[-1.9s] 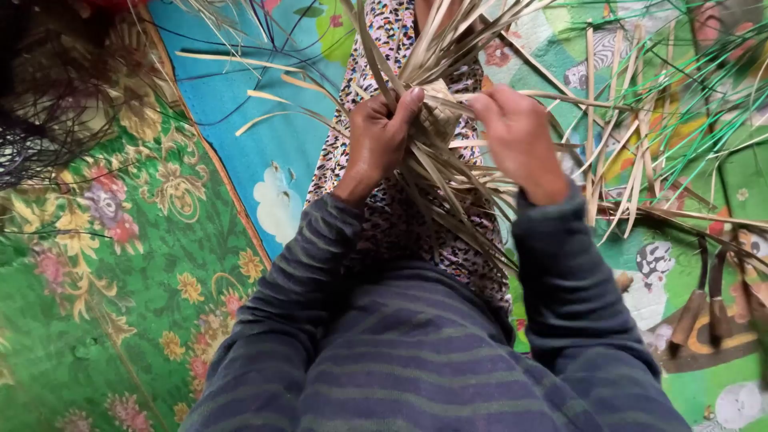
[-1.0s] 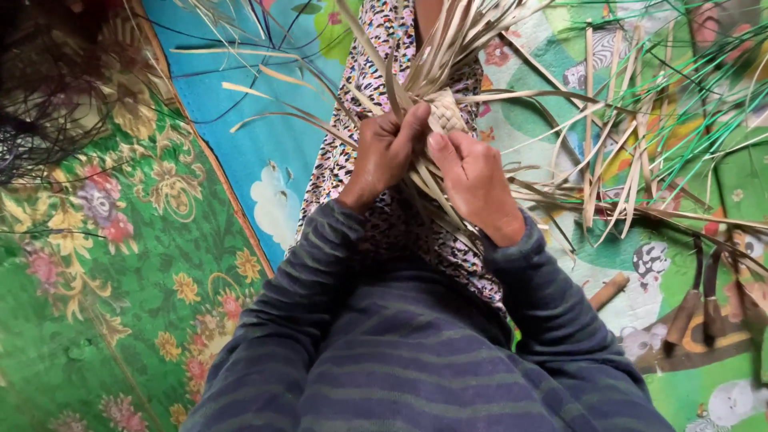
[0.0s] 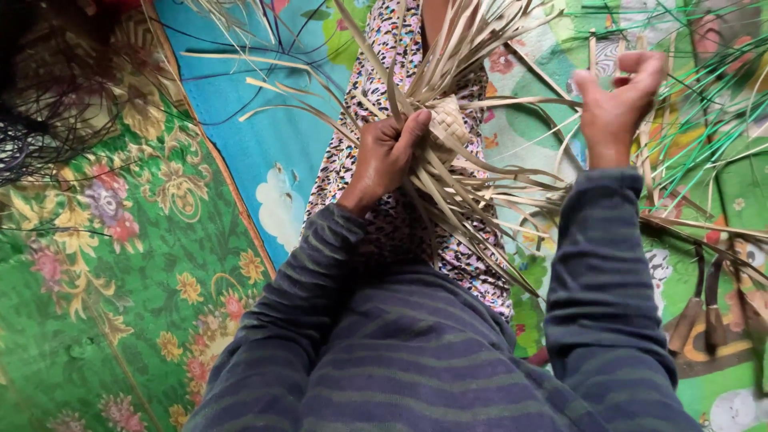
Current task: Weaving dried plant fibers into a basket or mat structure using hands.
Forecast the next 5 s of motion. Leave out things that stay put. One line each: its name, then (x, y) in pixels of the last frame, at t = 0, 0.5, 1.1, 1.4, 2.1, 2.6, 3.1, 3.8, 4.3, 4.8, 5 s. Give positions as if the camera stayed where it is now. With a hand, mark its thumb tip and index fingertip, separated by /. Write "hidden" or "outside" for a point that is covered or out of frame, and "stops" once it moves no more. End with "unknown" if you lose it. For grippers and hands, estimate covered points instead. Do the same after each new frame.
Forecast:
left hand: (424, 117)/(425, 151) (419, 109)/(413, 146) (426, 114)/(410, 144) (423, 107)/(418, 138) (396, 141)/(402, 133) (396, 141)/(404, 131) (395, 118)/(401, 134) (403, 128)/(398, 125) (399, 140)/(389, 111) (401, 140)/(407, 133) (394, 146)/(407, 143)
right hand: (583, 74)/(626, 62) (432, 136)/(455, 154) (411, 147)/(435, 168) (417, 152)/(427, 172) (414, 154)/(420, 178) (414, 149)/(418, 169) (418, 154)/(425, 167) (422, 147)/(428, 160) (414, 159)/(421, 171) (414, 164)/(422, 167) (429, 151)/(424, 168)

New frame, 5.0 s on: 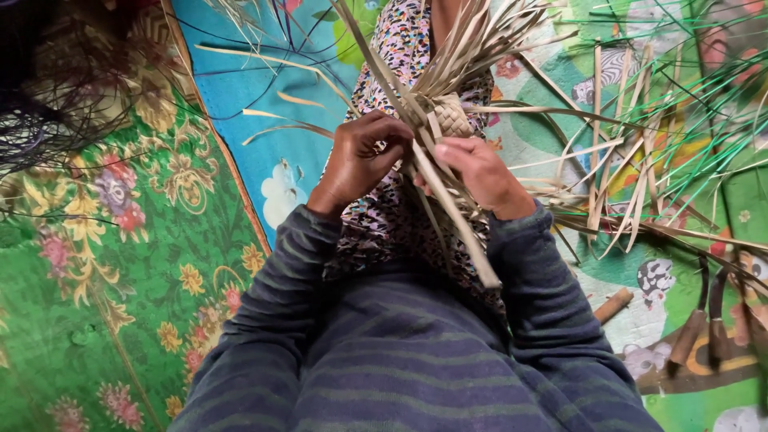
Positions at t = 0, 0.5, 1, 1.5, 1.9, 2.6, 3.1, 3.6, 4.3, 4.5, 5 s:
partly woven dried-leaf basket with loose strands: (444, 120) (448, 113) (440, 94) (446, 128) (440, 126) (445, 129) (449, 128) (440, 126) (427, 124) (428, 124) (420, 119)
left hand: (401, 142)/(415, 139) (438, 125)/(441, 132) (440, 92)/(429, 83) (442, 157)/(443, 131) (441, 154)/(439, 137) (445, 126)/(435, 115) (448, 129)/(437, 121) (444, 126)/(424, 129) (412, 102)/(402, 85) (409, 109)/(400, 97) (386, 133)/(373, 127)
right hand: (436, 148)/(431, 166) (424, 160)/(415, 158) (460, 155)/(475, 140) (597, 146)/(626, 88) (449, 75)/(471, 116) (467, 99)/(476, 89) (455, 82)/(459, 83) (378, 171)/(419, 87) (396, 162)/(435, 113) (389, 156)/(428, 105) (388, 148)/(432, 101)

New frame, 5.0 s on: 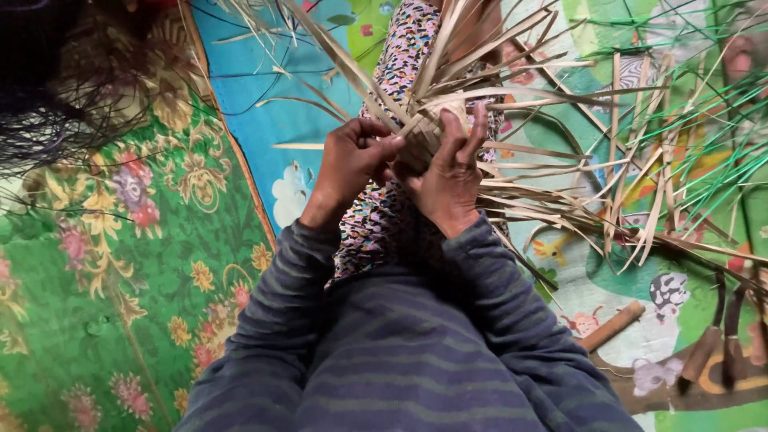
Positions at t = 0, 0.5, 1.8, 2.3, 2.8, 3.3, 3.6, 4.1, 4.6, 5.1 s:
partly woven dried-leaf basket with loose strands: (432, 130) (430, 128) (447, 140) (451, 140) (449, 152) (446, 150) (443, 145) (453, 139) (454, 154) (453, 149)
left hand: (397, 142)/(385, 136) (397, 147)/(394, 143) (416, 153)/(420, 148) (426, 148)/(430, 145) (438, 158)/(429, 167) (422, 147)/(424, 138) (412, 135)/(418, 139) (433, 139)/(432, 138) (454, 157)/(448, 159) (439, 146)/(427, 146)
right hand: (399, 157)/(444, 112) (395, 158)/(441, 113) (432, 179)/(425, 190) (450, 177)/(446, 171) (437, 146)/(432, 159) (431, 113)/(427, 113) (423, 142)/(430, 143) (447, 169)/(466, 165) (433, 139)/(444, 157) (449, 160)/(456, 160)

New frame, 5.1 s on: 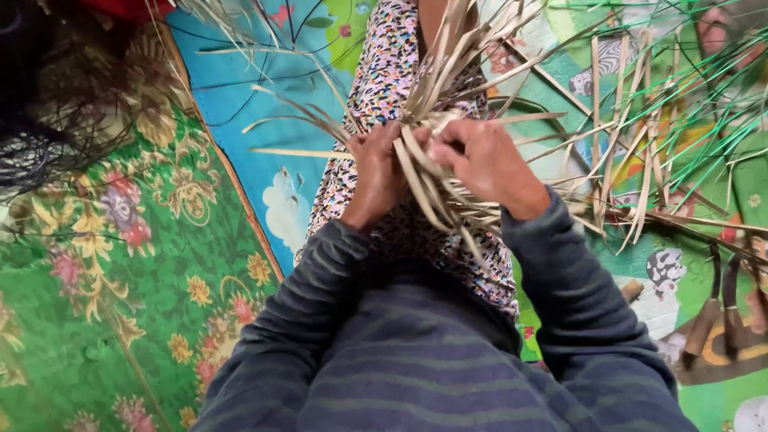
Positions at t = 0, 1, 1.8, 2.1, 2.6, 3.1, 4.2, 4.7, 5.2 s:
partly woven dried-leaf basket with loose strands: (437, 144) (438, 123) (432, 130) (431, 129) (441, 129) stops
left hand: (423, 143)/(411, 144) (432, 115)/(421, 123) (346, 67)/(356, 80) (380, 122)/(378, 135) (416, 142)/(417, 137) (404, 140)/(409, 152) (408, 132)/(405, 127) (407, 141)/(414, 133) (419, 138)/(418, 146)
right hand: (434, 155)/(441, 154) (433, 185)/(450, 157) (429, 153)/(431, 165) (434, 146)/(434, 161) (431, 152)/(445, 175) (423, 155)/(427, 169) (426, 134)/(439, 114) (405, 148)/(416, 142) (420, 161)/(426, 163)

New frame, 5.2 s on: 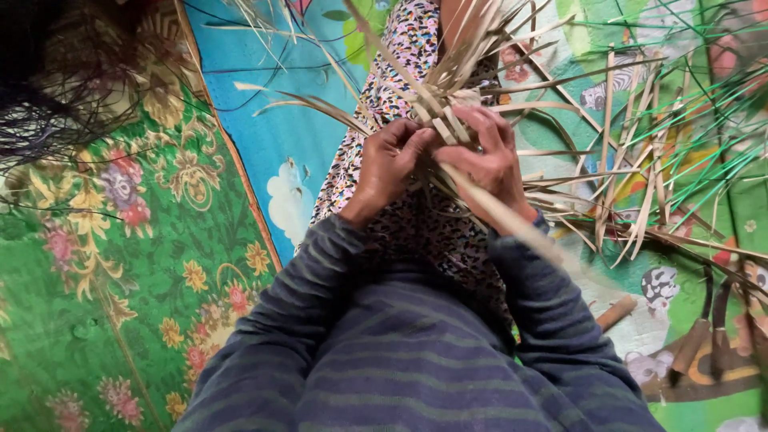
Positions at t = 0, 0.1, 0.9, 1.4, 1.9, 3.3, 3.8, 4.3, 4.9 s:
partly woven dried-leaf basket with loose strands: (451, 120) (451, 117) (459, 109) (460, 109) (457, 139) (474, 124) (484, 127) (477, 123) (478, 140)
left hand: (432, 132)/(430, 140) (430, 127)/(427, 137) (472, 113)/(450, 117) (456, 105)/(437, 112) (474, 158)/(438, 158) (479, 154)/(440, 158) (472, 153)/(440, 155) (418, 65)/(387, 117) (486, 44)/(466, 38)
right hand: (432, 155)/(437, 158) (433, 164)/(439, 168) (465, 195)/(485, 162) (441, 240)/(511, 148) (567, 254)/(564, 230) (496, 95)/(500, 103) (456, 144)/(477, 149) (430, 150)/(492, 129) (424, 168)/(499, 120)

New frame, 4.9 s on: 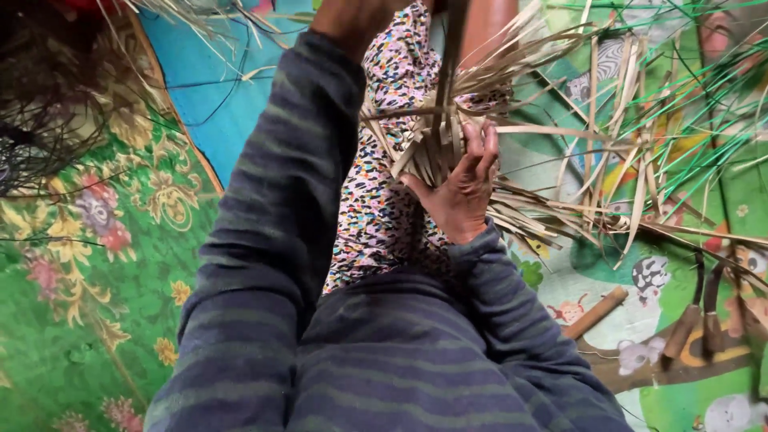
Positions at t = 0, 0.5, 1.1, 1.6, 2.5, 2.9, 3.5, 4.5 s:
partly woven dried-leaf basket with loose strands: (449, 144) (441, 140) (438, 138) (434, 137) (444, 135) (443, 139) (451, 136) (452, 134)
left hand: (449, 49)/(429, 44) (424, 114)/(422, 116) (399, 147)/(396, 147) (399, 153)/(396, 154) (410, 153)/(414, 155) (429, 164)/(433, 160) (414, 154)/(423, 151) (425, 151)/(429, 147)
right hand: (399, 173)/(468, 123) (407, 178)/(449, 128) (386, 168)/(440, 134) (387, 175)/(439, 138) (423, 164)/(436, 165) (426, 138)/(433, 137) (431, 172)/(437, 171) (446, 171)/(441, 171)

